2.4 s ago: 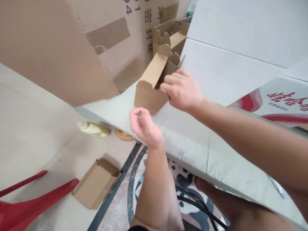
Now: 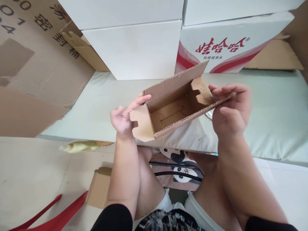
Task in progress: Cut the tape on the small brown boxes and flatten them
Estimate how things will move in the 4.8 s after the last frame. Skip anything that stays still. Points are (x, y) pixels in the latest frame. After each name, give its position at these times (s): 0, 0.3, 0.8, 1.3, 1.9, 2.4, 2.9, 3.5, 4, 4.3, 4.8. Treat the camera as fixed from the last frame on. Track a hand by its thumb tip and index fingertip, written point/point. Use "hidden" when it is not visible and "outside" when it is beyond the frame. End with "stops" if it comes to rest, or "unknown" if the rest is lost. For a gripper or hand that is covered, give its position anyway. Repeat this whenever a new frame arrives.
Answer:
small brown cardboard box: (176, 104) (175, 102) (177, 99) (182, 105) (161, 89) (174, 90) (215, 97) (205, 95) (197, 94) (191, 94) (204, 102)
white utility knife: (210, 114) (210, 114) (210, 114) (210, 114) (213, 117) (256, 103) (242, 107) (249, 102) (280, 85) (259, 84) (276, 84)
left hand: (127, 108)/(147, 99) (138, 118)/(147, 97) (157, 111)/(147, 93) (163, 120)/(162, 110) (138, 103)/(133, 90) (143, 100)/(157, 100) (170, 104)/(171, 107) (160, 114)/(167, 108) (180, 104)/(169, 80) (183, 113)/(179, 94) (188, 126)/(196, 111)
right hand: (215, 107)/(218, 91) (209, 107)/(206, 95) (221, 104)/(218, 101) (198, 100)/(205, 91) (215, 109)/(216, 103) (263, 88)/(241, 91) (233, 96)/(211, 105) (240, 96)/(216, 101) (295, 68)/(275, 82) (273, 73)/(259, 83) (248, 85)/(258, 82)

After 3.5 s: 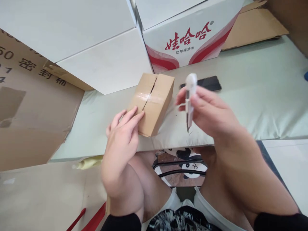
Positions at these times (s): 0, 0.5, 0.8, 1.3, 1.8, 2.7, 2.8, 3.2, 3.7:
small brown cardboard box: (152, 103) (155, 100) (155, 99) (170, 103) (169, 105) (169, 106) (169, 106) (172, 102) (175, 108)
white utility knife: (190, 101) (226, 73) (215, 74) (216, 77) (200, 80) (199, 79) (200, 79) (273, 79) (239, 71)
left hand: (135, 123)/(145, 114) (156, 108)/(139, 88) (161, 116)/(154, 98) (169, 128)/(173, 111) (170, 129)/(177, 113) (168, 128)/(175, 112) (169, 128)/(175, 112) (165, 125)/(170, 110) (172, 132)/(179, 117)
right hand: (186, 95)/(176, 101) (232, 54)/(228, 69) (224, 60)/(218, 71) (194, 81)/(210, 74) (182, 85)/(192, 84) (183, 83)/(189, 84) (184, 83)/(189, 85) (284, 59)/(272, 65) (233, 60)/(227, 63)

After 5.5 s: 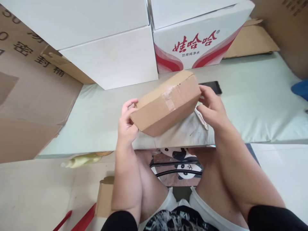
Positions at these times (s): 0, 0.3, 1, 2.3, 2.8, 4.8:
small brown cardboard box: (166, 104) (170, 118) (169, 120) (159, 109) (171, 91) outside
left hand: (144, 117)/(141, 114) (152, 132)/(154, 128) (124, 130)/(138, 126) (127, 102)/(136, 103) (156, 115)/(136, 94) (168, 111)/(169, 111)
right hand: (196, 106)/(192, 87) (203, 113)/(189, 117) (189, 132)/(184, 122) (186, 109)/(185, 96) (191, 99)/(189, 92) (306, 23)/(289, 25)

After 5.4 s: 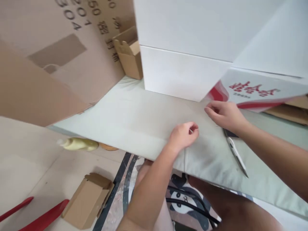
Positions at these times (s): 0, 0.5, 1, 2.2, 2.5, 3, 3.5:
small brown cardboard box: (130, 56) (130, 58) (121, 87) (202, 140) (203, 136) (203, 137) (194, 134)
left hand: (197, 131)/(198, 131) (163, 119)/(165, 120) (83, 126)/(84, 129) (213, 130)/(204, 105) (220, 114)/(210, 89) unknown
right hand: (206, 110)/(211, 115) (114, 43)/(123, 47) (125, 102)/(128, 104) (250, 171)/(246, 172) (239, 193)/(253, 173) (234, 167)/(228, 154) (216, 164)/(213, 143)

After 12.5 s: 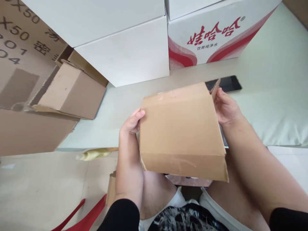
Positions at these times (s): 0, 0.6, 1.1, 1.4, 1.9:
small brown cardboard box: (182, 132) (189, 133) (193, 128) (181, 116) (229, 91)
left hand: (146, 111)/(152, 111) (151, 116)/(156, 110) (152, 107)/(164, 106) (137, 102)/(149, 100) (159, 103)/(154, 100)
right hand: (213, 89)/(210, 94) (221, 86)/(216, 92) (234, 78)/(227, 84) (213, 100)/(206, 94) (272, 118)/(261, 120)

